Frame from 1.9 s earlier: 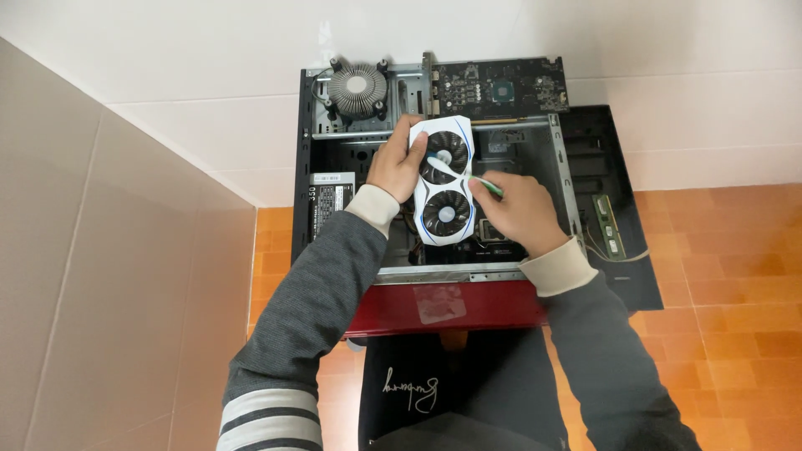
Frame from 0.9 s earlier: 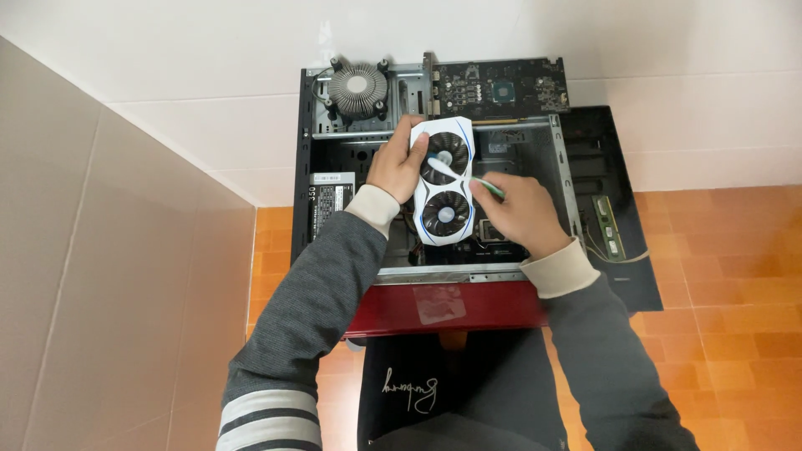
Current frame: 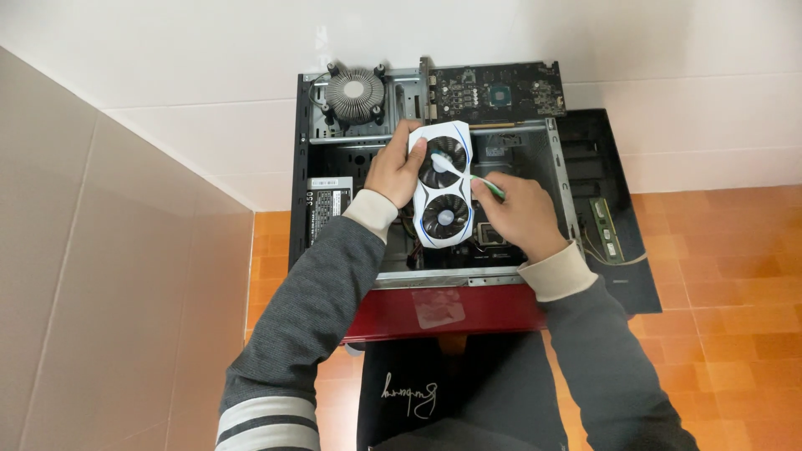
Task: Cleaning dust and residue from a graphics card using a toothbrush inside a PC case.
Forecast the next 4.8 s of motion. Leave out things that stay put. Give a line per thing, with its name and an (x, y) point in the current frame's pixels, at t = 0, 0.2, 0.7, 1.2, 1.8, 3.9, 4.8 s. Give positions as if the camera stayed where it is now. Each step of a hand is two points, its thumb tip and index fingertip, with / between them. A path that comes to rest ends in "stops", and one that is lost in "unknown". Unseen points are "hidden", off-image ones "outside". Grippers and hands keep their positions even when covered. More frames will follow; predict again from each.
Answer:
white dual-fan graphics card cooler: (442, 184) (442, 184) (441, 185) (441, 185) (442, 185) (438, 177) (428, 138)
green and white toothbrush: (471, 177) (469, 177) (466, 180) (467, 178) (468, 179) (576, 95) (492, 179)
left hand: (422, 138)/(426, 128) (421, 138)/(427, 129) (422, 138)/(428, 128) (422, 137)/(428, 127) (423, 139)/(429, 128) (416, 132)/(419, 125) (365, 118)/(372, 108)
right hand: (474, 186)/(486, 208) (476, 184)/(487, 208) (472, 184)/(486, 212) (472, 184)/(485, 210) (477, 185)/(486, 206) (556, 86)/(528, 95) (465, 188)/(476, 208)

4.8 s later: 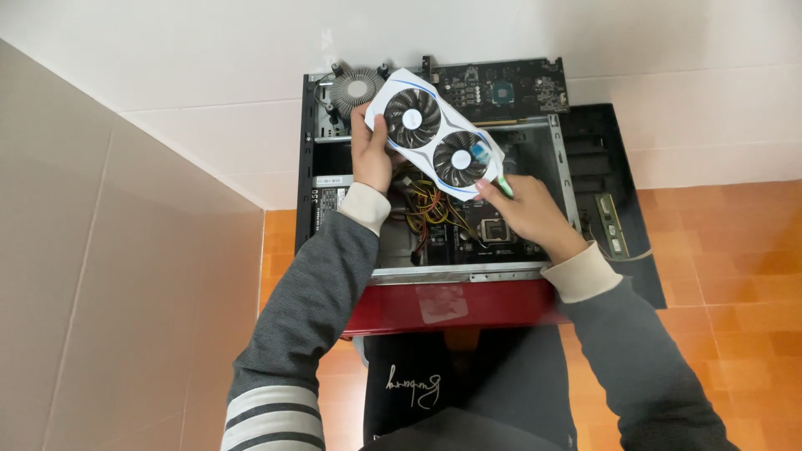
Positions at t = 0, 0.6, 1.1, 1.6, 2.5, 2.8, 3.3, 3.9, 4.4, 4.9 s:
white dual-fan graphics card cooler: (435, 135) (462, 128) (467, 133) (457, 146) (440, 133) stops
green and white toothbrush: (499, 175) (556, 154) (564, 153) (551, 157) (488, 165) (486, 169) (483, 171) (491, 162) stops
left hand: (373, 117)/(379, 106) (416, 137)/(401, 114) (449, 168)/(397, 88) (446, 179)/(444, 106) (431, 171)/(421, 100) stops
right hand: (472, 184)/(483, 204) (528, 149)/(515, 140) (537, 148)/(522, 135) (526, 150)/(510, 140) (494, 173)/(488, 181) (491, 182)/(486, 177) (489, 185)/(484, 183) (492, 179)/(492, 185) stops

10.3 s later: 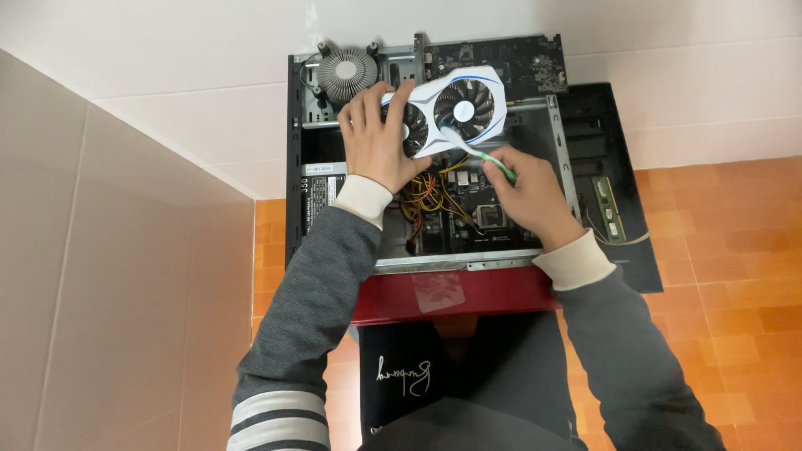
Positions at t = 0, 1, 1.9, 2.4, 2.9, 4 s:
white dual-fan graphics card cooler: (434, 116) (432, 115) (431, 114) (430, 114) (433, 110) (465, 147)
green and white toothbrush: (481, 154) (478, 156) (491, 141) (493, 141) (525, 124) (514, 132)
left hand: (429, 160)/(408, 83) (426, 157)/(409, 83) (426, 154)/(408, 84) (426, 153)/(408, 84) (432, 152)/(404, 83) (459, 172)/(472, 145)
right hand: (486, 164)/(485, 177) (487, 166)/(482, 174) (496, 156)/(489, 163) (496, 155)/(489, 162) (526, 135)/(512, 153) (468, 181)/(496, 154)

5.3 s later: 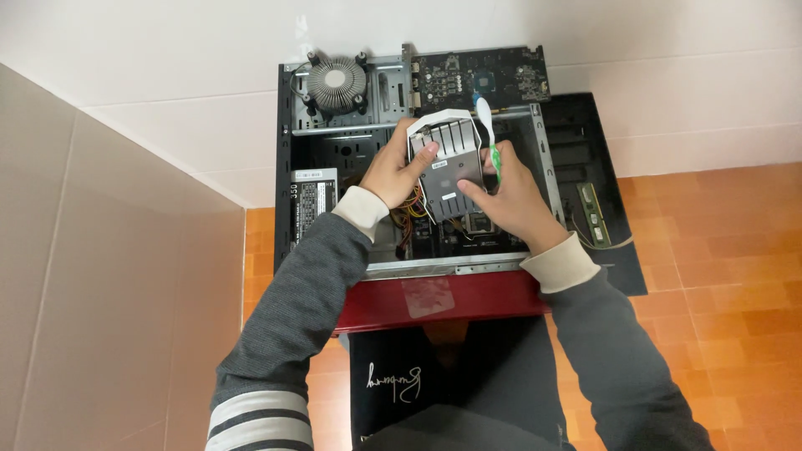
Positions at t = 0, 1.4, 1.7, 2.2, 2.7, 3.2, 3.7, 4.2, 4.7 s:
green and white toothbrush: (493, 147) (472, 161) (468, 164) (468, 161) (483, 148) (475, 154) (477, 154) (473, 156) (469, 161)
left hand: (435, 144)/(430, 130) (435, 153)/(424, 146) stops
right hand: (461, 184)/(488, 167) (479, 170)/(474, 179) (477, 172)/(472, 179) (476, 170)/(470, 177) (488, 156)/(479, 164) (479, 165)/(472, 173) (481, 165)/(473, 170) (477, 168)/(471, 174) (477, 170)/(469, 177)

